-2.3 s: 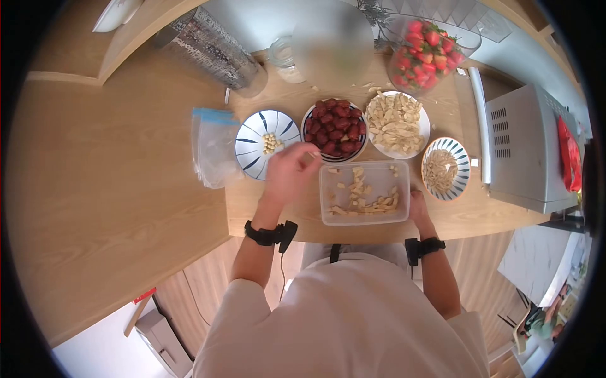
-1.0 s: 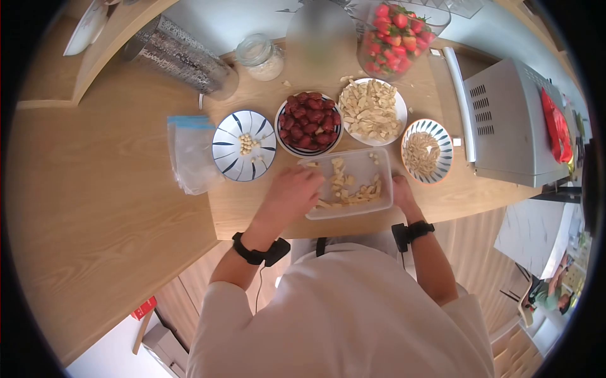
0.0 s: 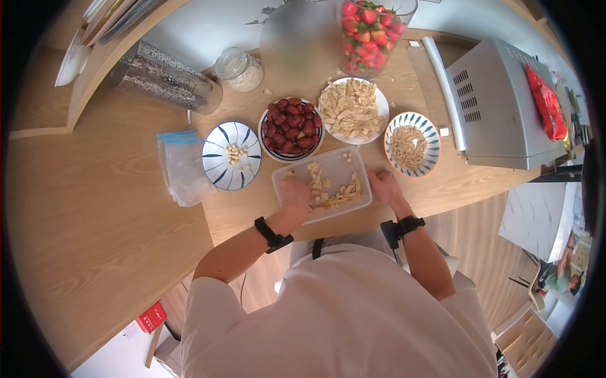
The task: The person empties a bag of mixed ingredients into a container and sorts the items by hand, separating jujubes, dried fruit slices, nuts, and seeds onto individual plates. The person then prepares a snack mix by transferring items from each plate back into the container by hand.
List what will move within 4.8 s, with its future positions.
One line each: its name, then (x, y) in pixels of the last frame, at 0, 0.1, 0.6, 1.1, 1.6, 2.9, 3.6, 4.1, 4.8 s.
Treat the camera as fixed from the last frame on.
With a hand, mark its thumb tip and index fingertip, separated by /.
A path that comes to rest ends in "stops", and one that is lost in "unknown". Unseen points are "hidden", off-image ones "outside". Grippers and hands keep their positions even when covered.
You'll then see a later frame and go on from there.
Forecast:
left hand: (299, 197)/(300, 198) (300, 197)/(300, 198) (300, 195)/(301, 194) (303, 195)/(304, 195) (283, 179)/(279, 185) (273, 188)/(268, 213) (271, 189)/(269, 213) (273, 192)/(269, 213) (257, 197)/(256, 205)
right hand: (366, 168)/(377, 190) (366, 169)/(377, 190) (365, 169)/(377, 190) (365, 169)/(376, 190) (368, 169)/(377, 189) (334, 194)/(333, 190) (328, 199)/(331, 191) (328, 194)/(332, 189) (331, 190)/(335, 186)

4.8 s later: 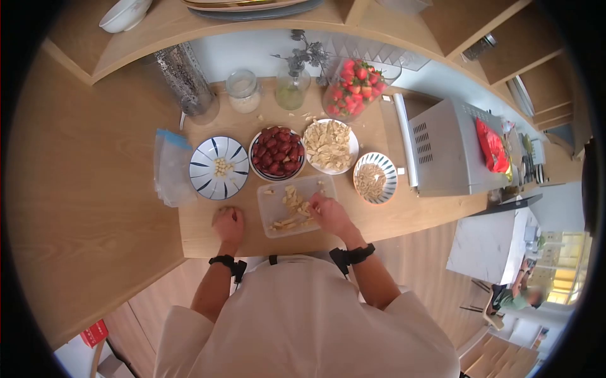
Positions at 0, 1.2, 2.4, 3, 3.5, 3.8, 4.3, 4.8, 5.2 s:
pale dried fruit slice: (313, 209) (338, 162) hidden hidden hidden hidden hidden hidden hidden
left hand: (238, 210)/(235, 217) (235, 209)/(234, 215) (234, 208)/(233, 214) (237, 210)/(236, 214) (253, 213)/(247, 215) (251, 210)/(245, 214) (239, 204)/(236, 213) stops
right hand: (311, 206)/(314, 204) (341, 160)/(341, 159) (314, 206)/(310, 196) (295, 210)/(287, 199) (298, 209)/(295, 202) (305, 206)/(303, 201) (306, 212)/(299, 203) (296, 211)/(292, 208) (300, 209)/(299, 207)

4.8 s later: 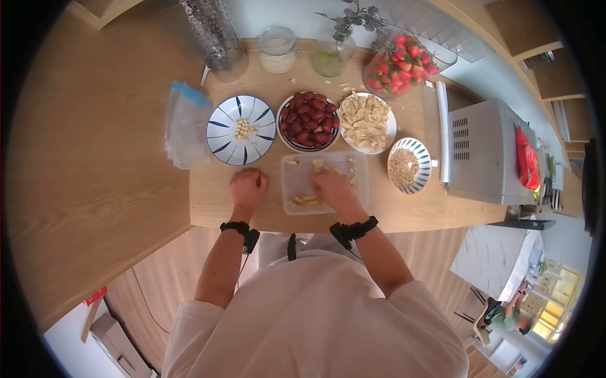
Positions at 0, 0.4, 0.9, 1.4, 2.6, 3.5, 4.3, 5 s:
clear rectangular plastic container: (325, 183) (325, 183) (325, 183) (325, 183) (325, 183) (353, 181) stops
right hand: (320, 188)/(317, 184) (326, 187)/(325, 184) (321, 185)/(323, 181) (330, 186)/(330, 184) (383, 174)/(391, 171) (377, 177)/(380, 167) (360, 181)/(362, 178) (355, 179)/(359, 174)

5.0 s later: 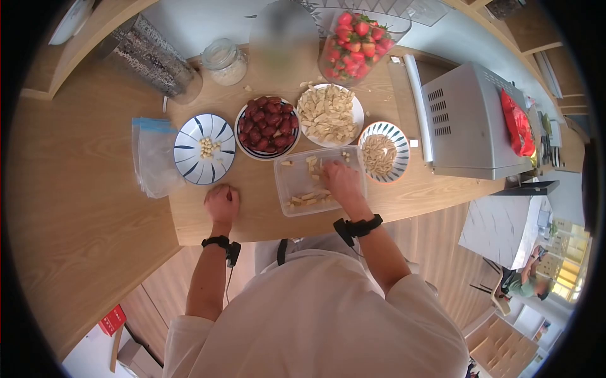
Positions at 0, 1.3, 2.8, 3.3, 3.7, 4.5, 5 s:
right hand: (326, 176)/(329, 170) (329, 173)/(329, 172) (318, 184)/(321, 179) (316, 186)/(318, 181) (316, 185)/(320, 181) (323, 183)/(322, 180) (317, 184)/(316, 185)

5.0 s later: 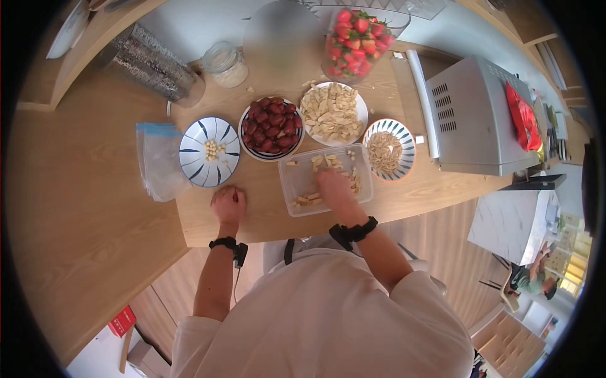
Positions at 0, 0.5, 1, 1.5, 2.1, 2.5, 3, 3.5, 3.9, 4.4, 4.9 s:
right hand: (323, 184)/(322, 184) (330, 179)/(327, 178) (384, 159)/(387, 152) (400, 151)/(403, 147) (384, 152)/(389, 140) (382, 149)/(384, 144) (342, 177)/(339, 176) (328, 176)/(327, 174) (319, 183)/(318, 180) (319, 188)/(314, 185) (308, 193)/(312, 185)

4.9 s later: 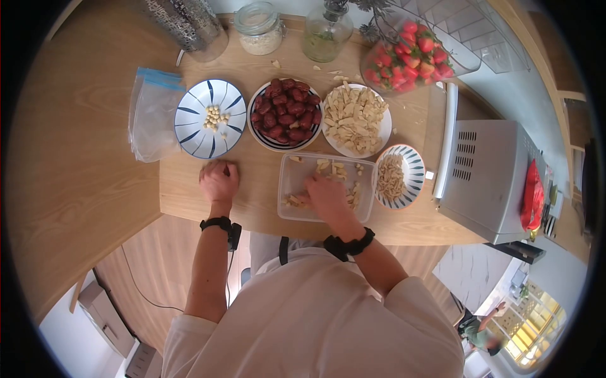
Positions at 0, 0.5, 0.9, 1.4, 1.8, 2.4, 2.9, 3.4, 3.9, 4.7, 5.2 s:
right hand: (303, 195)/(310, 188) (305, 197)/(308, 188) (317, 193)/(312, 185) (319, 189)/(318, 188) (400, 179)/(404, 178) (373, 183)/(374, 180) (326, 194)/(326, 194) (337, 188)/(338, 183) (417, 174)/(422, 171) (344, 191)/(342, 192) (344, 196)/(340, 192)

